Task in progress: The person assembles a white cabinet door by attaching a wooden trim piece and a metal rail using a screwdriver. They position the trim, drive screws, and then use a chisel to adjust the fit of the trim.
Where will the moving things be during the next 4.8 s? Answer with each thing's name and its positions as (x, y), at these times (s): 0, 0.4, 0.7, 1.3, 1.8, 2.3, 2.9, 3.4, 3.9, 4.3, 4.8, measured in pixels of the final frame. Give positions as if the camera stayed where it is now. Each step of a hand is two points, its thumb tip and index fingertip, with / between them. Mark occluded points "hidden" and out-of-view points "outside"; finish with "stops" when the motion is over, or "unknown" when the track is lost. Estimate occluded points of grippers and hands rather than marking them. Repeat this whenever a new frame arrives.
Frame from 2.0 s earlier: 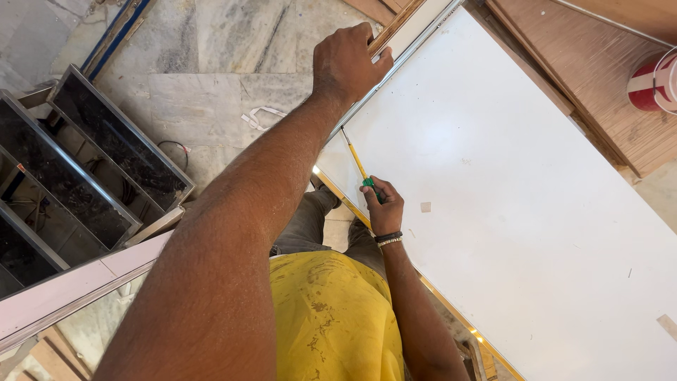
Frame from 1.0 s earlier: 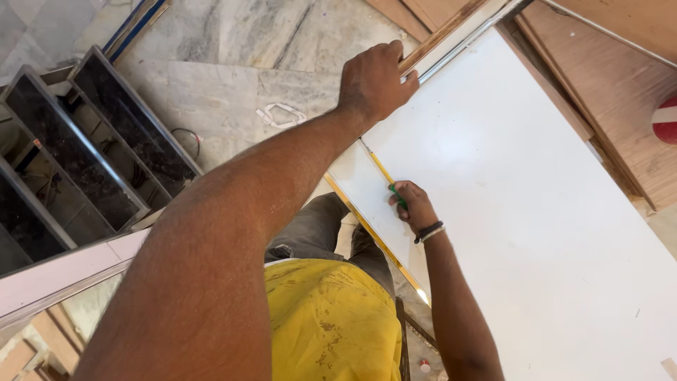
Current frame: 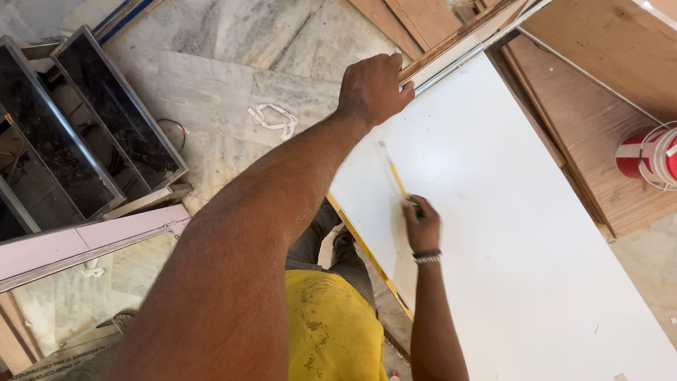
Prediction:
green and yellow screwdriver: (401, 184) (458, 246) (452, 243) (441, 237) stops
metal drawer slide rail: (450, 70) (450, 70) (450, 70) (450, 70) (438, 74) (421, 82) stops
right hand: (404, 202)/(407, 199) (456, 261)/(470, 254) (457, 142)/(477, 131) (507, 46)/outside (483, 57)/(493, 42) (447, 84)/(474, 56) (392, 124)/(398, 118) (409, 98)/(419, 90) (432, 94)/(419, 87) (409, 98)/(410, 97) (405, 97)/(416, 91)

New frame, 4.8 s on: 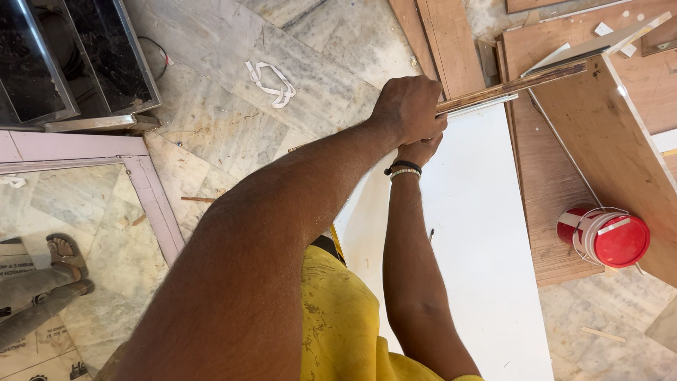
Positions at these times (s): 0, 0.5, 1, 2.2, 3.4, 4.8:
metal drawer slide rail: (451, 113) (454, 114) (453, 116) (366, 145) stops
left hand: (442, 124)/(422, 100) (443, 120)/(426, 103) (442, 121)/(426, 105) (408, 203)/(440, 188) outside/(515, 357) outside/(517, 358)
right hand: (422, 118)/(433, 115) (491, 125)/(528, 108) (473, 118)/(504, 101) (410, 364)/(416, 360) outside outside

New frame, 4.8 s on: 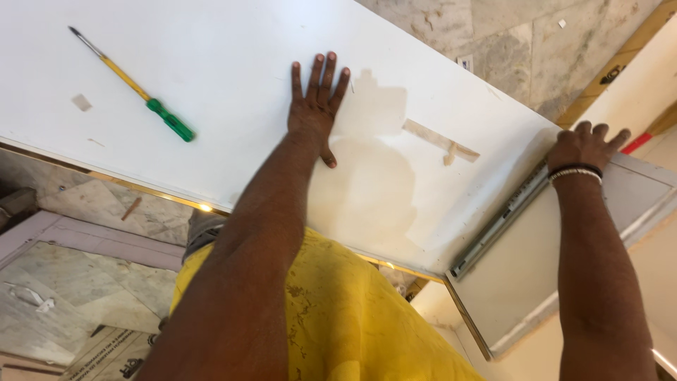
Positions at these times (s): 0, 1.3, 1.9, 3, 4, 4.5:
green and yellow screwdriver: (135, 87) (135, 87) (135, 87) (144, 96) (21, 81) (20, 76)
left hand: (330, 169)/(347, 73) outside outside outside unknown
right hand: (564, 149)/(569, 149) outside outside (161, 125)/(170, 106) (34, 94)/(9, 77) (64, 99)/(46, 84)

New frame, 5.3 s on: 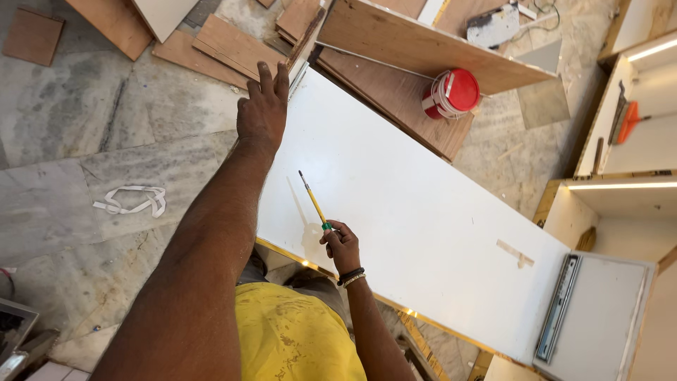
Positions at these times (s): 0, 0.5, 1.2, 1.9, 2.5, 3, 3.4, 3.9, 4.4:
green and yellow screwdriver: (318, 210) (336, 225) (348, 225) (349, 215) (344, 210) (298, 205) (297, 200) (305, 198) (303, 200)
left hand: (271, 113)/(275, 63) (270, 127)/(277, 69) (262, 225)/(256, 204) (251, 222)/(245, 189) (281, 205)/(273, 178) (274, 106)/(252, 97) (276, 112)/(249, 100) (276, 111)/(246, 110) (275, 110)/(242, 101)
right hand: (327, 232)/(325, 226) (342, 243)/(339, 237) (355, 228)/(350, 225) (354, 229)/(348, 228) (353, 228)/(347, 225) (307, 213)/(297, 201) (299, 216)/(289, 202) stops

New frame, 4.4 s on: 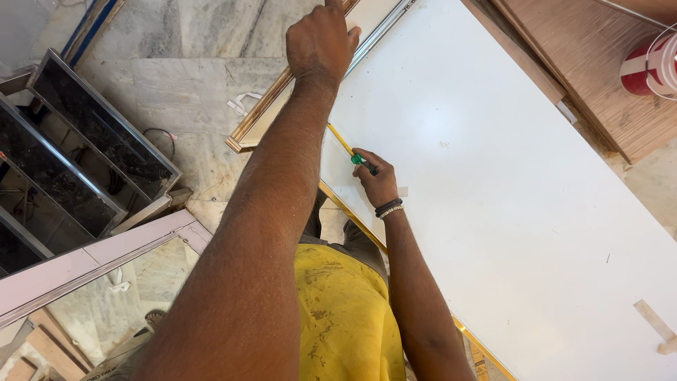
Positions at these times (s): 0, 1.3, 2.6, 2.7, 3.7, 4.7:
green and yellow screwdriver: (350, 150) (348, 146) (353, 146) (352, 145) (352, 144) (443, 287)
metal drawer slide rail: (359, 55) (359, 55) (366, 31) (371, 18) (381, 0) (374, 43)
left hand: (359, 30)/(321, 12) (359, 33)/(331, 16) (356, 34)/(334, 16) (350, 35)/(333, 18) (342, 40)/(334, 15) (363, 112)/(353, 56)
right hand: (359, 168)/(355, 150) (359, 151)/(349, 146) (359, 153)/(361, 146) (359, 151)/(358, 150) (359, 141)/(346, 150) (433, 299)/(437, 283)

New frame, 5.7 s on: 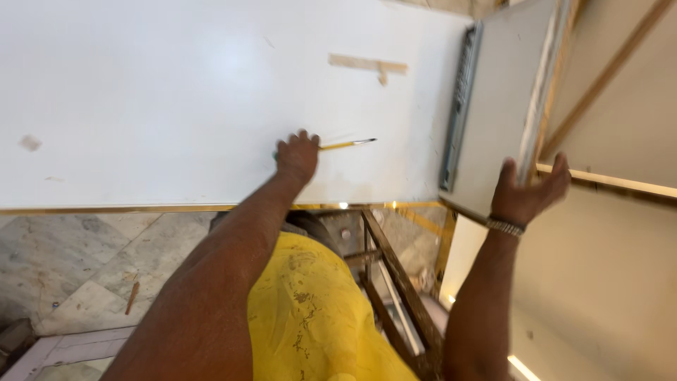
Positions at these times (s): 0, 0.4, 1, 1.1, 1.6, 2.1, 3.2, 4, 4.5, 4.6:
green and yellow screwdriver: (326, 147) (324, 147) (345, 146) (362, 137) (589, 74) (624, 88) (533, 135) outside outside outside
left hand: (309, 151)/(311, 140) (311, 144)/(309, 136) (332, 145)/(329, 139) (360, 147)/(350, 146) (580, 108)/(555, 101) (599, 123)/(580, 105) (529, 156)/(507, 161) (475, 380)/(467, 375) outside outside
right hand: (500, 159)/(540, 155) (501, 158)/(531, 165) (499, 180)/(539, 148) (511, 170)/(557, 129) (537, 114)/(545, 78) (572, 105)/(533, 85) (536, 111)/(529, 108) (519, 146)/(503, 131) (503, 134)/(491, 118) (501, 133)/(490, 118)

